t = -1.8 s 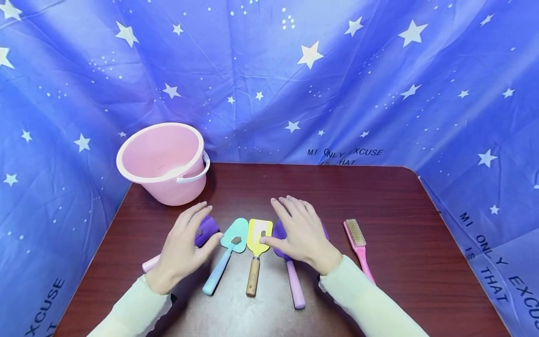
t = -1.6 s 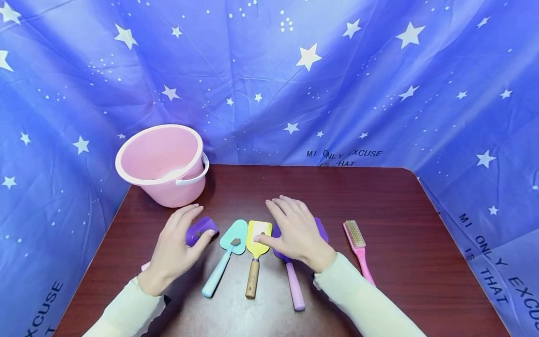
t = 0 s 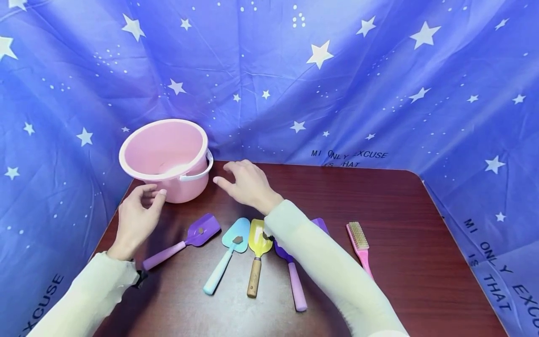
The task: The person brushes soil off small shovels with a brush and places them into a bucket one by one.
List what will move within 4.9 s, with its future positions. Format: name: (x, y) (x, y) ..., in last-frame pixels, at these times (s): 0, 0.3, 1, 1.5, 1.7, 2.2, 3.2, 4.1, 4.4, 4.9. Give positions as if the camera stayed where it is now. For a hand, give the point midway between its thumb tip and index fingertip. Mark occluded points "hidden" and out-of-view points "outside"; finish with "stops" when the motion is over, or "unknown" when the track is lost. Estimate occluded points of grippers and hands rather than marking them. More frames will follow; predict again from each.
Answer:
pink plastic bucket: (167, 160) (167, 160) (166, 160) (166, 160) (166, 159) (166, 159) (170, 161) (178, 162) (180, 163) (185, 164)
left hand: (165, 189) (160, 184) (153, 181) (151, 178) (151, 176) (152, 175) (156, 174) (165, 177) (167, 178) (170, 178)
right hand: (226, 174) (213, 165) (207, 160) (202, 160) (200, 160) (199, 161) (202, 164) (210, 168) (213, 167) (217, 168)

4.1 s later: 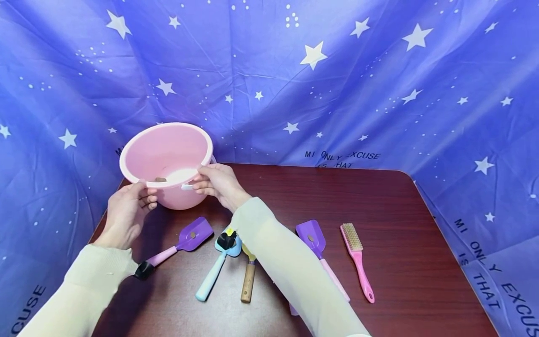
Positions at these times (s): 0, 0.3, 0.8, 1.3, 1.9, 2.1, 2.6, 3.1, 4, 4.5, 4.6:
pink plastic bucket: (168, 166) (170, 166) (175, 167) (179, 168) (188, 169) (190, 168) (195, 168) (200, 169) (209, 170) (214, 170) (215, 170)
left hand: (154, 181) (156, 182) (160, 182) (164, 184) (173, 184) (177, 184) (181, 184) (184, 185) (194, 186) (197, 187) (198, 187)
right hand: (202, 170) (205, 170) (209, 171) (214, 173) (222, 176) (224, 176) (229, 177) (234, 178) (243, 179) unknown

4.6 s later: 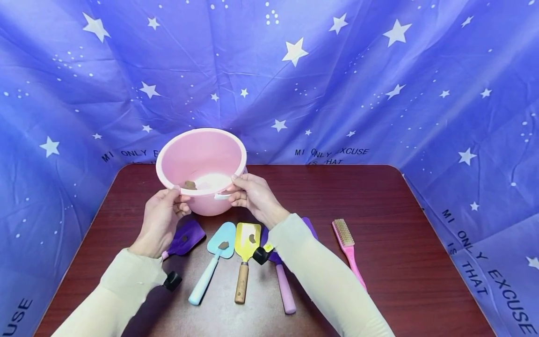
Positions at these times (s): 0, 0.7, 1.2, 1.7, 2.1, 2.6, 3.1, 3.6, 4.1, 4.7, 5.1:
pink plastic bucket: (202, 171) (208, 172) (212, 172) (216, 173) (221, 174) (227, 174) (232, 173) (238, 173) (243, 173) (247, 173) (251, 174)
left hand: (185, 189) (191, 190) (196, 191) (201, 191) (204, 192) (210, 192) (215, 193) (221, 192) (226, 192) (230, 192) (233, 193)
right hand: (238, 180) (244, 181) (249, 181) (253, 182) (259, 183) (265, 184) (270, 184) (276, 185) (281, 186) (285, 186) (288, 187)

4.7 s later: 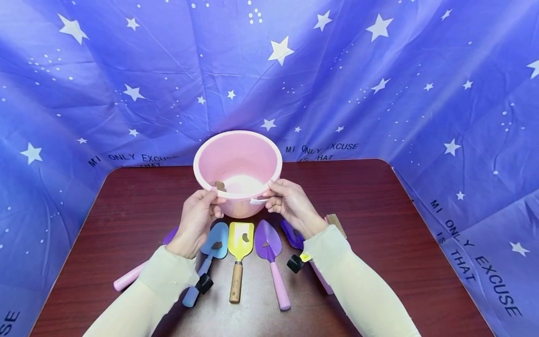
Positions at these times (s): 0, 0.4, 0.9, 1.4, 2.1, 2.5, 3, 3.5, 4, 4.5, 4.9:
left hand: (221, 193) (224, 194) (227, 193) (229, 192) (229, 192) (229, 193) (224, 193) (219, 199) (213, 206) (207, 211) (200, 214)
right hand: (276, 185) (279, 185) (282, 185) (283, 185) (284, 185) (282, 184) (284, 184) (292, 184) (304, 188) (312, 194) (314, 198)

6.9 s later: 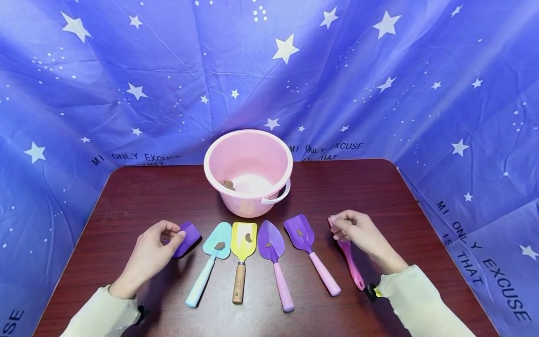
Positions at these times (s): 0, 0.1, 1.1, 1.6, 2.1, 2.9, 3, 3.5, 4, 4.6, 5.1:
purple square shovel with pink handle: (177, 251) (177, 251) (177, 251) (177, 251) (177, 251) (177, 251) (177, 251) (177, 251) (160, 257) stops
left hand: (188, 234) (187, 234) (172, 243) (167, 247) (165, 251) (165, 261) (164, 262) (163, 266) (160, 270) stops
right hand: (340, 224) (340, 224) (352, 231) (353, 233) (357, 236) (358, 248) (358, 250) (358, 257) (356, 261) (358, 262) (361, 260)

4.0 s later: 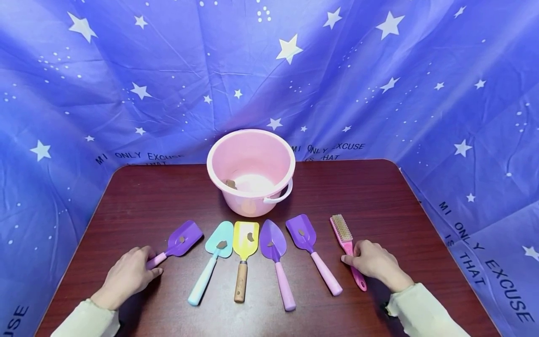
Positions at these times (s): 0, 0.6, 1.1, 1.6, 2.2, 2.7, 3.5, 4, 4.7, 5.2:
pink scrub brush: (348, 249) (349, 249) (350, 248) (350, 245) (350, 239) (349, 237) (342, 233) (335, 232) (327, 234) (317, 236)
right hand: (358, 261) (360, 262) (363, 260) (361, 257) (360, 250) (360, 246) (355, 241) (350, 243) (344, 243) (332, 246)

